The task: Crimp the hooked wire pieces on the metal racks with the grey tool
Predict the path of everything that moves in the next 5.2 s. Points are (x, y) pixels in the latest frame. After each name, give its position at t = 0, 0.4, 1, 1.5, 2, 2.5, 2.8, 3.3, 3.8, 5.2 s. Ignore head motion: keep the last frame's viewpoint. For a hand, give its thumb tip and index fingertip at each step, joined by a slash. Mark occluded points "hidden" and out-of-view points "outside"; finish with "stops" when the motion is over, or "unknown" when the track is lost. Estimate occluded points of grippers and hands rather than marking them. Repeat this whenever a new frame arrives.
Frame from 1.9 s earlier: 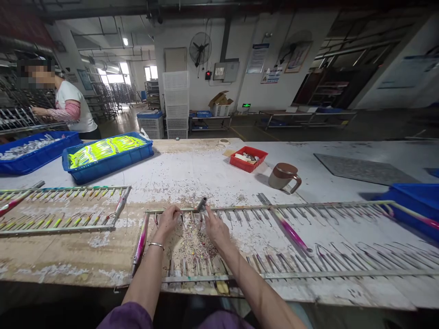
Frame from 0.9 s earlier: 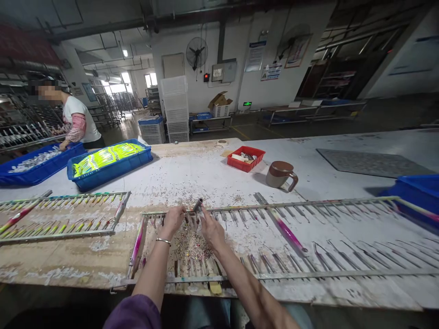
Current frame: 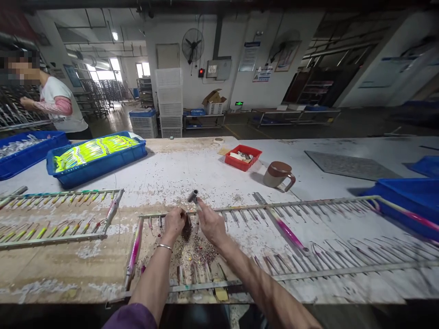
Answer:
grey T-shaped metal tool: (193, 196) (188, 207) (191, 195) (190, 207) (200, 192) (193, 209) (190, 210) (194, 198) (193, 208) (199, 196)

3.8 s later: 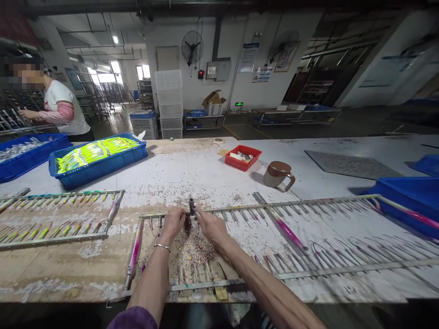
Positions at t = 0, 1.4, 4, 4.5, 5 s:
grey T-shaped metal tool: (192, 207) (198, 195) (193, 199) (198, 199) (199, 194)

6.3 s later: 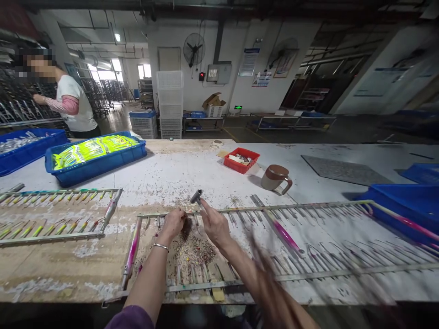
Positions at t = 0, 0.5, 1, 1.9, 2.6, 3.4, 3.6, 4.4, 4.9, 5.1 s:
grey T-shaped metal tool: (196, 196) (194, 209) (196, 199) (198, 199) (205, 206) (206, 204) (207, 202) (197, 206) (199, 195) (198, 202)
right hand: (201, 213)/(197, 203) (200, 216)/(196, 208) (203, 213)/(198, 204) (203, 214)/(199, 204) (211, 217)/(208, 208) (211, 216)/(208, 206) (212, 215)/(211, 205) (204, 215)/(201, 205) stops

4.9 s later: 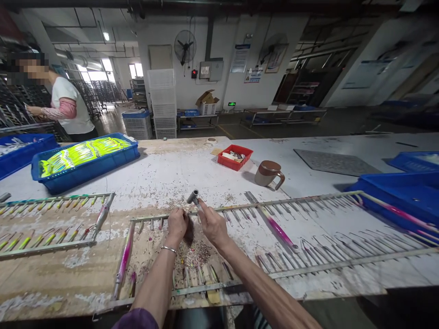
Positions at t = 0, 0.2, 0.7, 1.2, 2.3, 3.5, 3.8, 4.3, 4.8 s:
grey T-shaped metal tool: (193, 196) (192, 203) (190, 206) (194, 197) (190, 208) (193, 199) stops

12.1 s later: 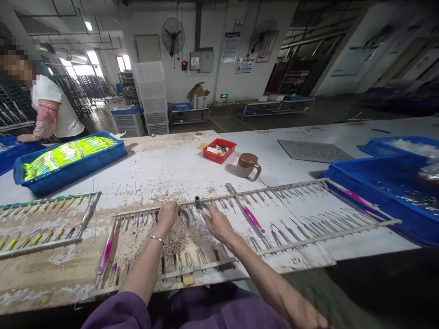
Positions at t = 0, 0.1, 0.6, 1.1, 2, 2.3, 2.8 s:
grey T-shaped metal tool: (198, 203) (193, 198) (187, 194) (185, 194) (185, 200) (184, 201) (189, 187)
right hand: (204, 213)/(203, 207) (197, 207)/(196, 199) (191, 202)/(187, 197) (189, 202)/(186, 196) (191, 202)/(187, 198) (190, 204)/(186, 199) (192, 199)/(188, 193)

